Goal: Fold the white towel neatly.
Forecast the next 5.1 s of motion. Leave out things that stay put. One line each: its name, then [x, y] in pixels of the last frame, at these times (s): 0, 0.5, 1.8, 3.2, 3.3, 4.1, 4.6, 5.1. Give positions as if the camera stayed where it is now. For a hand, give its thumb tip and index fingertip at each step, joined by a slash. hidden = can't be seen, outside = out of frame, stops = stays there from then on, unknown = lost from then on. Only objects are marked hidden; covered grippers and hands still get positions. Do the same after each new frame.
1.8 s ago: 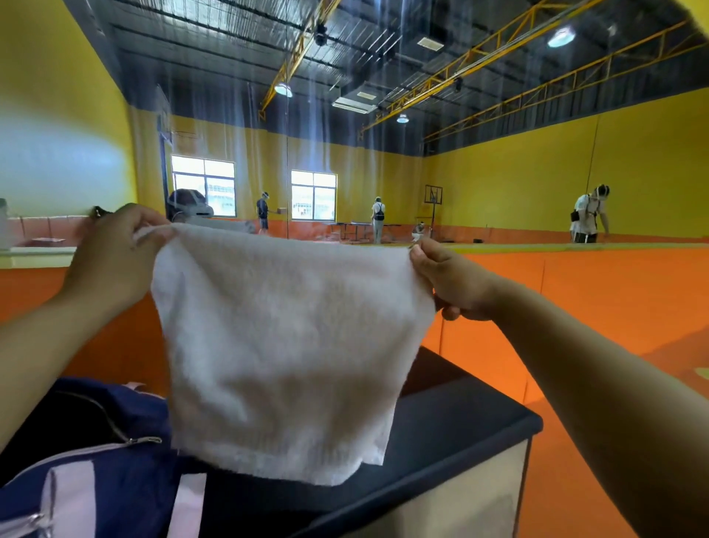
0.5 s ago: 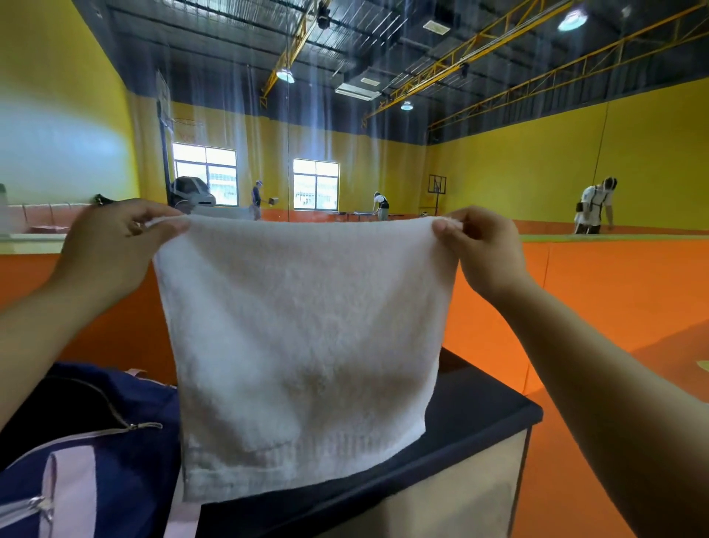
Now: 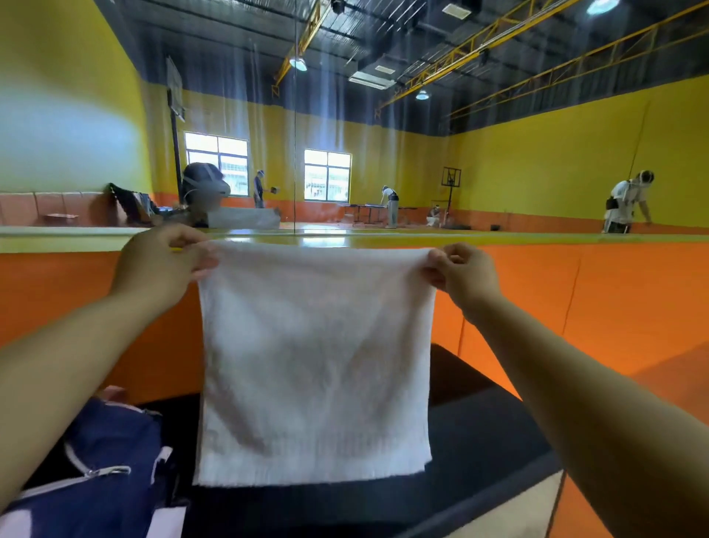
white towel: [316, 361] [334, 413] [331, 475] [321, 462] [325, 461] [319, 473] [319, 489] [316, 494]
left hand: [208, 245]/[212, 243] [219, 431]/[229, 420] [233, 430]/[238, 422] [280, 430]/[293, 412] [278, 439]/[295, 421] [281, 477]/[289, 457] outside/[291, 531] outside/[294, 535]
right hand: [430, 252]/[430, 260] [444, 384]/[441, 390] [425, 405]/[427, 417] [355, 418]/[367, 407] [338, 448]/[346, 439] [330, 483]/[325, 464] [365, 526]/[350, 511] outside/[346, 524]

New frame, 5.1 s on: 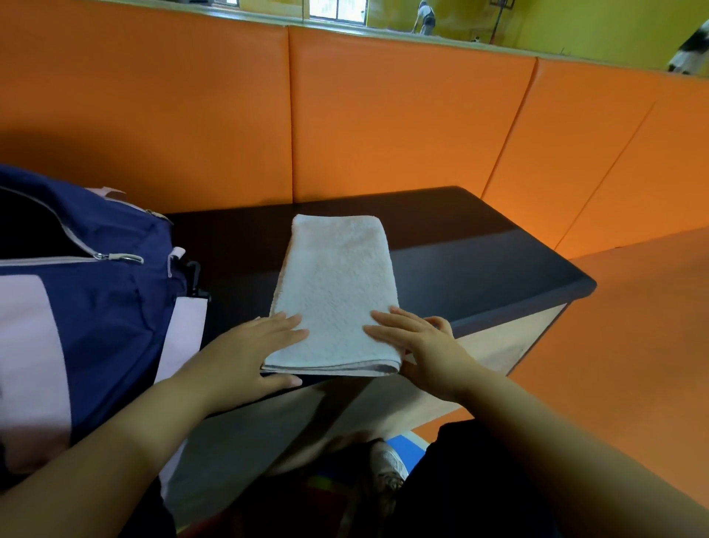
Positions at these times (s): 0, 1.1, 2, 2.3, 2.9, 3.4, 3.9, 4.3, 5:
white towel: [335, 295] [344, 272] [339, 277] [339, 284] [338, 309] [338, 306] [337, 291] [336, 291] [340, 309]
left hand: [302, 382]/[313, 325] [303, 264]/[304, 243] [312, 273]/[318, 238] [287, 287]/[327, 269] [333, 345]/[327, 308] [320, 349]/[316, 315] [308, 271]/[281, 293] [305, 272]/[285, 275] [311, 308]/[305, 290]
right hand: [384, 364]/[363, 322] [393, 281]/[387, 272] [373, 271]/[376, 254] [377, 273]/[368, 256] [380, 312]/[377, 312] [389, 339]/[380, 308] [373, 269]/[386, 275] [367, 268]/[374, 256] [374, 295]/[378, 275]

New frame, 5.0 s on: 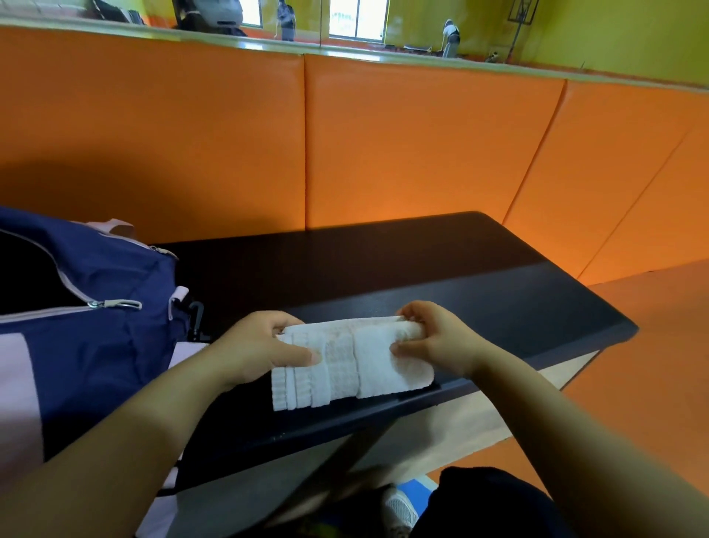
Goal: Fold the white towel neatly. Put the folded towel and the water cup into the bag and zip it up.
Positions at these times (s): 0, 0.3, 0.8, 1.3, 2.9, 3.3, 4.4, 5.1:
white towel: [351, 362] [355, 372] [329, 388] [247, 365] outside outside outside outside
navy duffel bag with pink straps: [78, 338] [78, 338] [78, 338] [78, 338] [63, 389] [25, 391] outside hidden
left hand: [319, 363]/[313, 339] [317, 388]/[326, 341] [312, 427]/[321, 334] [216, 390]/[224, 326] outside outside outside outside
right hand: [389, 346]/[393, 322] [405, 387]/[384, 317] [377, 419]/[360, 364] [274, 415]/[261, 328] outside outside outside outside

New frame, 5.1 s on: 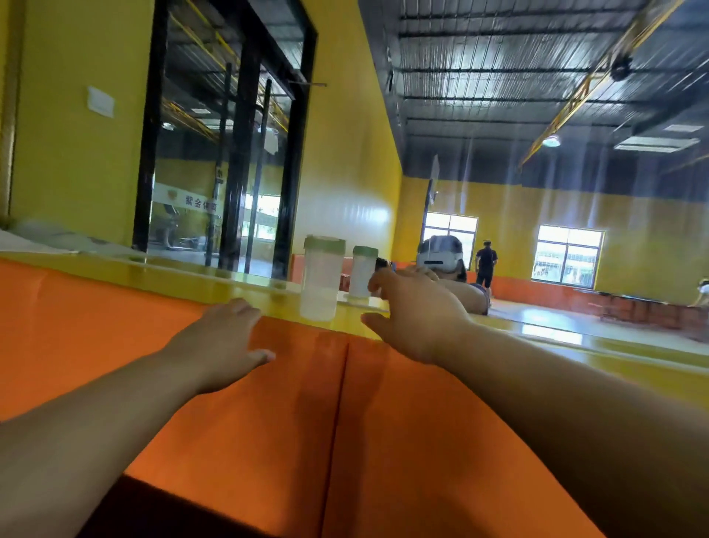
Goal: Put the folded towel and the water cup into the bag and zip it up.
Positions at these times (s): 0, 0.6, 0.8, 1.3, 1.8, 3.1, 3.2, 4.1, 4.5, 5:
clear water cup with green lid: [321, 278] [320, 278] [323, 278] [375, 334] outside outside outside outside outside outside
left hand: [280, 352]/[266, 310] [281, 330]/[281, 304] [280, 337]/[278, 302] [295, 422]/[290, 374] outside outside outside outside outside outside
right hand: [359, 311]/[365, 281] [307, 248]/[329, 235] [313, 253]/[340, 237] [364, 342]/[399, 280] outside/[538, 485] outside outside outside outside outside

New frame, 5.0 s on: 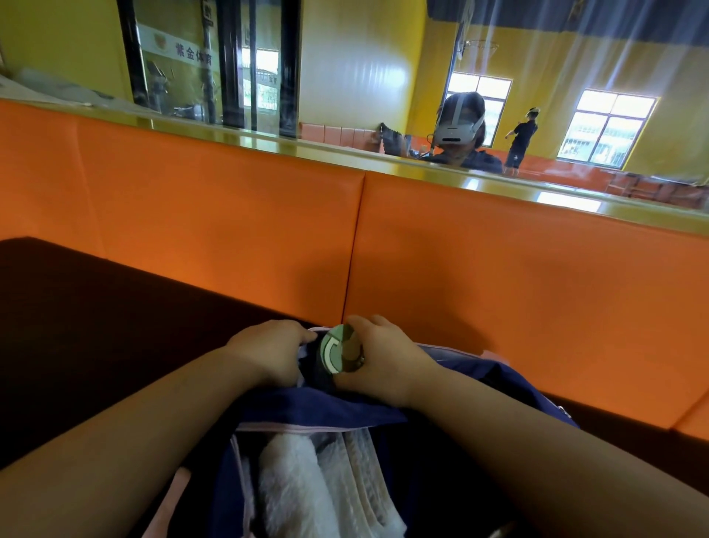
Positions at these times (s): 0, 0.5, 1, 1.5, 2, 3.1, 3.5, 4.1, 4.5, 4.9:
clear water cup with green lid: [337, 355] [344, 352] [335, 369] [348, 344] [343, 360] [325, 352] [328, 343] stops
navy duffel bag with pink straps: [366, 460] [369, 458] [369, 461] [366, 464] [367, 459] [353, 487] outside outside outside outside
left hand: [306, 384]/[322, 340] [309, 336]/[320, 306] [313, 351]/[326, 310] [287, 355]/[324, 311] [301, 332]/[315, 320] [300, 344]/[314, 336] [399, 384]/[415, 378] [589, 526]/[578, 489] outside/[625, 485] outside
right hand: [326, 381]/[338, 327] [332, 371]/[343, 345] [329, 344]/[327, 354] [327, 358]/[360, 325] [331, 380]/[344, 351] [325, 368]/[329, 333] [487, 393]/[487, 366] [595, 527]/[577, 521] [687, 537]/outside outside

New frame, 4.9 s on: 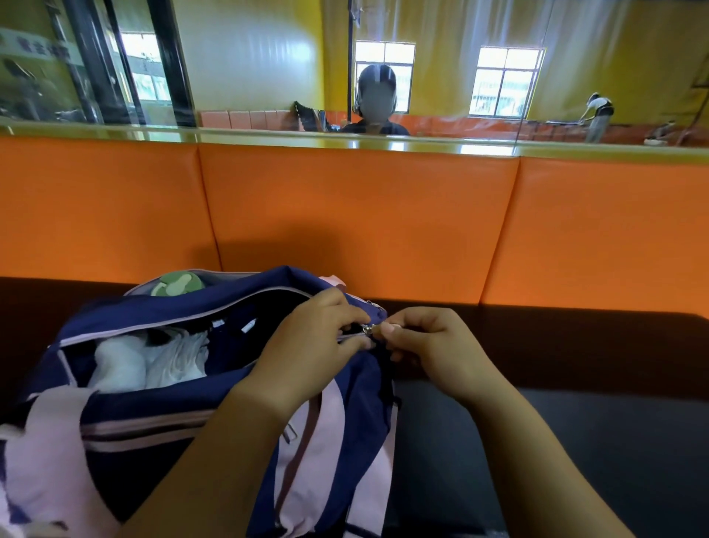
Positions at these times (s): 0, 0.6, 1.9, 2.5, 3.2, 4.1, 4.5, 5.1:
navy duffel bag with pink straps: [211, 405] [214, 397] [212, 414] [200, 412] [192, 411] [208, 409] [207, 405] [237, 374]
left hand: [373, 333]/[377, 314] [358, 322]/[365, 322] [200, 312]/[207, 327] [141, 308]/[146, 323] [101, 304]/[107, 324] [3, 360]/[14, 374] [48, 333]/[32, 323] [281, 283]/[271, 284]
right hand: [382, 324]/[375, 342] [357, 345]/[351, 317] [303, 336]/[292, 333] [194, 326]/[201, 314] [215, 320]/[216, 322] [249, 332]/[246, 331] [232, 336]/[237, 326] [366, 309]/[378, 307]

